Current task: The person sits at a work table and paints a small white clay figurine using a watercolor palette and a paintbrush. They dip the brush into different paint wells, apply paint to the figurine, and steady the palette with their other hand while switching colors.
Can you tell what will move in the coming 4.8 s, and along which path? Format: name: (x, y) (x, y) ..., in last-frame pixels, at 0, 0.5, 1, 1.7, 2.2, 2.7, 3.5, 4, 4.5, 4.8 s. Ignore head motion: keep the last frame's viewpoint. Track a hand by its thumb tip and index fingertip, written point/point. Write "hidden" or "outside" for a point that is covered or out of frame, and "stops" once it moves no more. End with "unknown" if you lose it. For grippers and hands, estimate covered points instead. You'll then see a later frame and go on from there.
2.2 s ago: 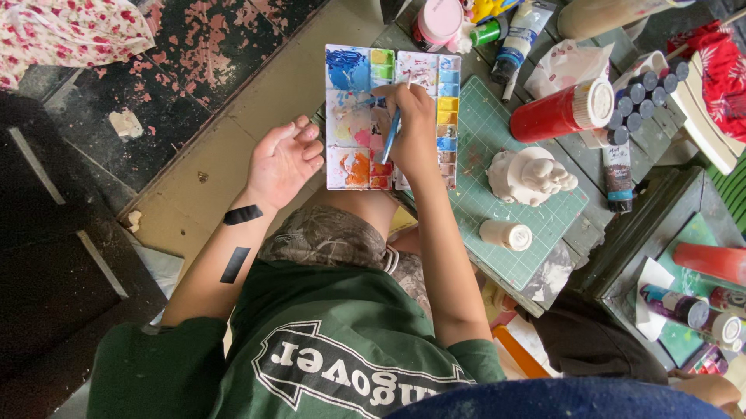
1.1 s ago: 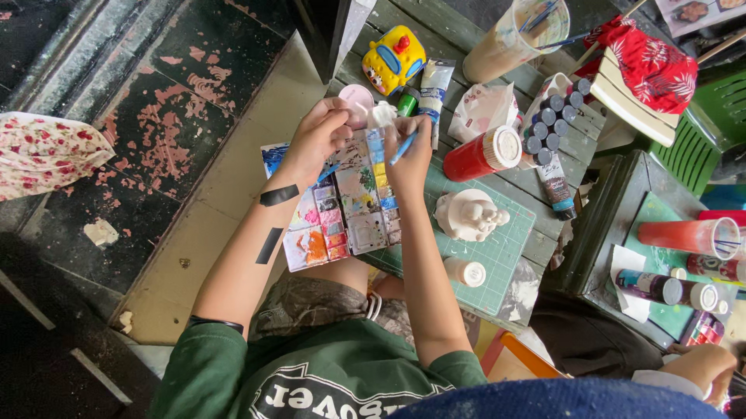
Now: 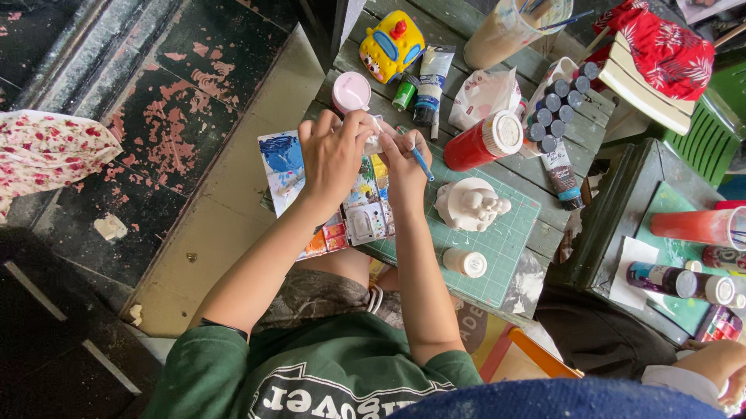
blue paintbrush: (420, 161) (433, 153) (387, 120) (399, 146) (424, 189) (419, 245) (527, 329) (547, 285) (549, 277) (578, 325)
pink paint jar: (351, 93) (351, 93) (325, 71) (361, 76) (365, 93) stops
small crumpled paint-stained tissue: (375, 132) (380, 120) (367, 100) (374, 107) stops
small white paint bottle: (465, 263) (465, 263) (465, 263) (465, 263) (465, 263) (465, 263) (465, 263) (534, 245) (534, 222) (534, 222)
left hand: (371, 133)/(365, 119) (325, 97)/(306, 65) (350, 81)/(320, 24) (376, 95)/(357, 31) (358, 217)/(352, 191) (367, 236)/(362, 231) (412, 235)/(413, 231) (438, 252)/(444, 243) (455, 273)/(462, 266) (319, 228)/(320, 219)
right hand: (384, 125)/(405, 139) (404, 123)/(421, 132) (390, 86)/(385, 81) (402, 138)/(410, 124) (410, 179)/(404, 180) (399, 224)/(395, 226) (509, 285)/(515, 285) (512, 238)/(540, 252) (534, 263)/(541, 253) (553, 298)/(544, 284)

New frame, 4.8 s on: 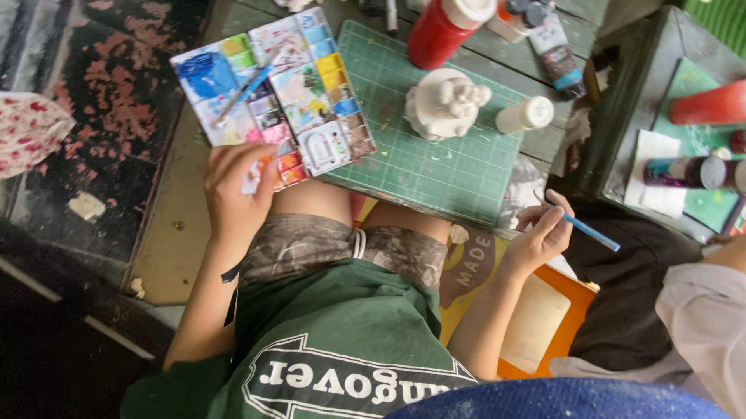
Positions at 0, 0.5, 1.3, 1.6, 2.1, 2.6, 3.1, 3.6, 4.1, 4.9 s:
blue paintbrush: (580, 226) (373, 173) (425, 167) stops
left hand: (275, 162)/(271, 150) (262, 188)/(265, 170) (250, 152)/(246, 146) (248, 148)/(245, 141) (255, 160)/(229, 137) (270, 167)/(261, 150) (275, 183)/(275, 172) (271, 176)/(275, 170) (270, 183)/(275, 179) (280, 173)/(277, 166)
right hand: (556, 207)/(545, 194) (361, 169)/(362, 166) (395, 166)/(403, 155) (271, 167)/(261, 152) (266, 148)/(264, 138) (303, 138)/(302, 130) (323, 160)/(311, 150) (329, 167)/(320, 160) (323, 166)/(315, 159) (321, 167)/(314, 159)

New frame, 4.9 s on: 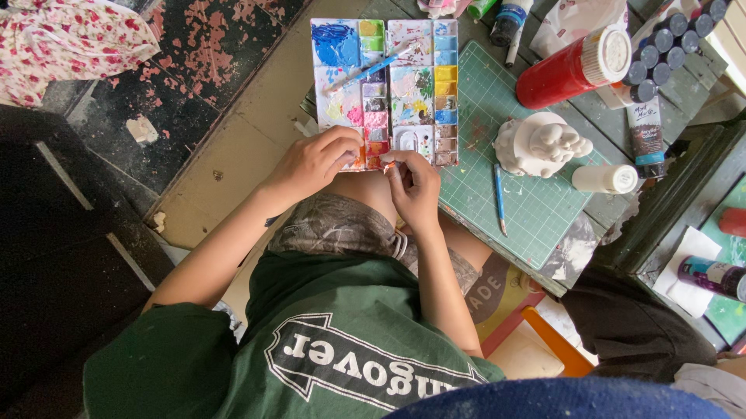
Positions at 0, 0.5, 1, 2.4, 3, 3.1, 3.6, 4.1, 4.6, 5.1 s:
piece of dried orange paint: (359, 151) (357, 144) (355, 145) hidden hidden hidden (356, 158) (355, 145) (353, 131) (387, 164)
left hand: (351, 156)/(352, 149) (343, 166)/(358, 158) (342, 166)/(350, 163) (348, 169)/(343, 166) (353, 164)/(355, 163) (356, 162)/(361, 159) (346, 165)/(360, 146) (360, 146)/(363, 144) (351, 123)/(349, 118) (339, 123)/(343, 119)
right hand: (389, 163)/(387, 153) (389, 162)/(386, 153) (389, 164)/(386, 154) (389, 154)/(386, 145) (391, 154)/(387, 145) (391, 154)/(387, 145) (391, 155)/(388, 145) (391, 154)/(388, 144) (391, 155)/(388, 144) (384, 155)/(388, 133)

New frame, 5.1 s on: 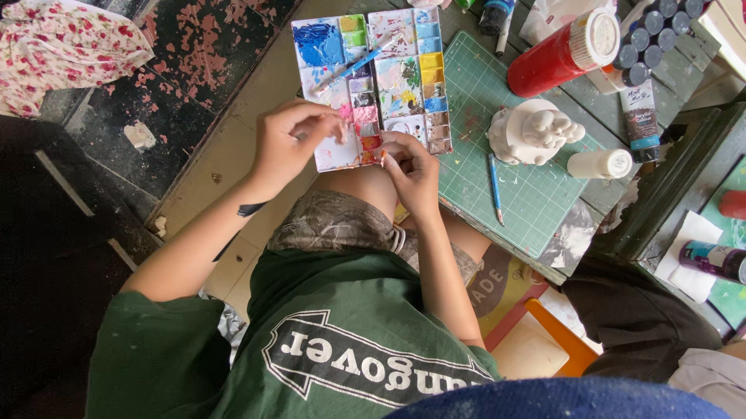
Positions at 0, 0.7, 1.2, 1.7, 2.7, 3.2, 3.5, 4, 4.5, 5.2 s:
piece of dried orange paint: (381, 157) (394, 153) (393, 152) stops
left hand: (332, 118)/(336, 114) (347, 176)/(353, 154) (357, 171)/(355, 166) (357, 164)/(355, 160) (359, 165)/(356, 160) (359, 163)/(352, 160) (363, 159)/(351, 159) (356, 157)/(353, 150) (356, 165)/(354, 162) (351, 160)/(348, 155)

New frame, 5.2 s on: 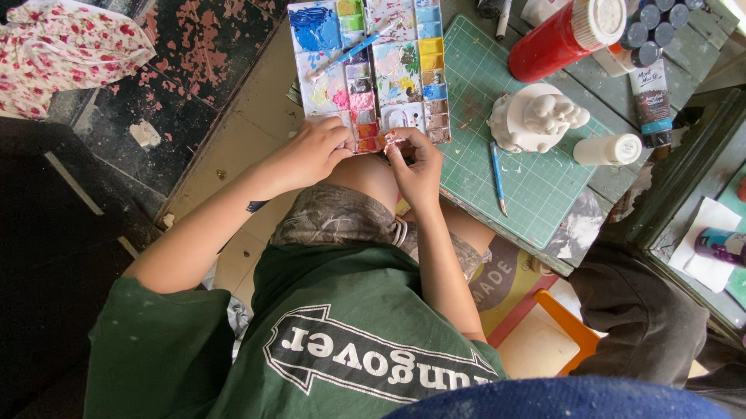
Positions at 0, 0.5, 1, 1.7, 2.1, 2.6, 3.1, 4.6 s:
piece of dried orange paint: (392, 139) (390, 140) (391, 141) (390, 139) (391, 141) (389, 141) (385, 155) (475, 189)
left hand: (349, 154)/(347, 149) (339, 148)/(338, 140) (332, 136)/(329, 129) (328, 161)/(335, 134) (332, 155)/(330, 150) (320, 132)/(319, 129) (337, 150)/(335, 143) (459, 195)/(468, 184)
right hand: (385, 137)/(387, 126) (384, 137)/(385, 126) (384, 136)/(387, 127) (385, 139)/(386, 125) (385, 139)/(388, 127) (383, 140)/(386, 127) (378, 153)/(383, 136) (476, 178)/(482, 169)

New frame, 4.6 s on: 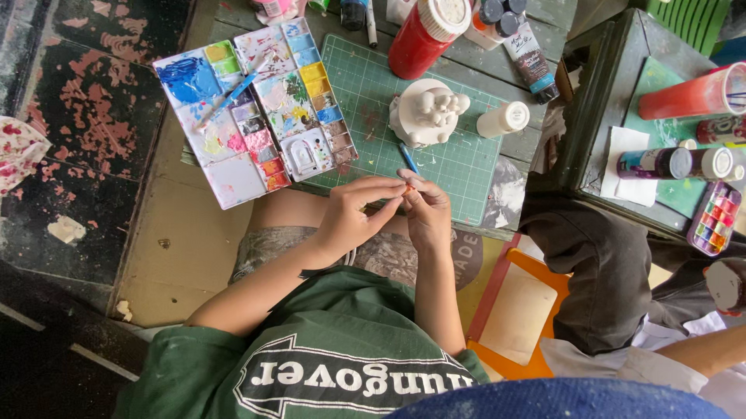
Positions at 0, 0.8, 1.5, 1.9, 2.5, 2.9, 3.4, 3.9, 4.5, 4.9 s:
left hand: (396, 199)/(400, 187) (366, 211)/(375, 199) (213, 187)/(193, 166) (232, 175)/(222, 155) (228, 158)/(228, 138) (241, 161)/(240, 152) (268, 172)/(277, 170) (274, 169)/(268, 174) (278, 173)/(263, 171) (274, 161)/(266, 166)
right hand: (408, 177)/(410, 167) (405, 209)/(415, 206) (269, 251)/(264, 238) (268, 242)/(252, 224) (354, 172)/(348, 160) (358, 169)/(352, 159) (357, 168)/(350, 157) (346, 162)/(339, 143) (349, 155)/(340, 145) (353, 154)/(343, 151)

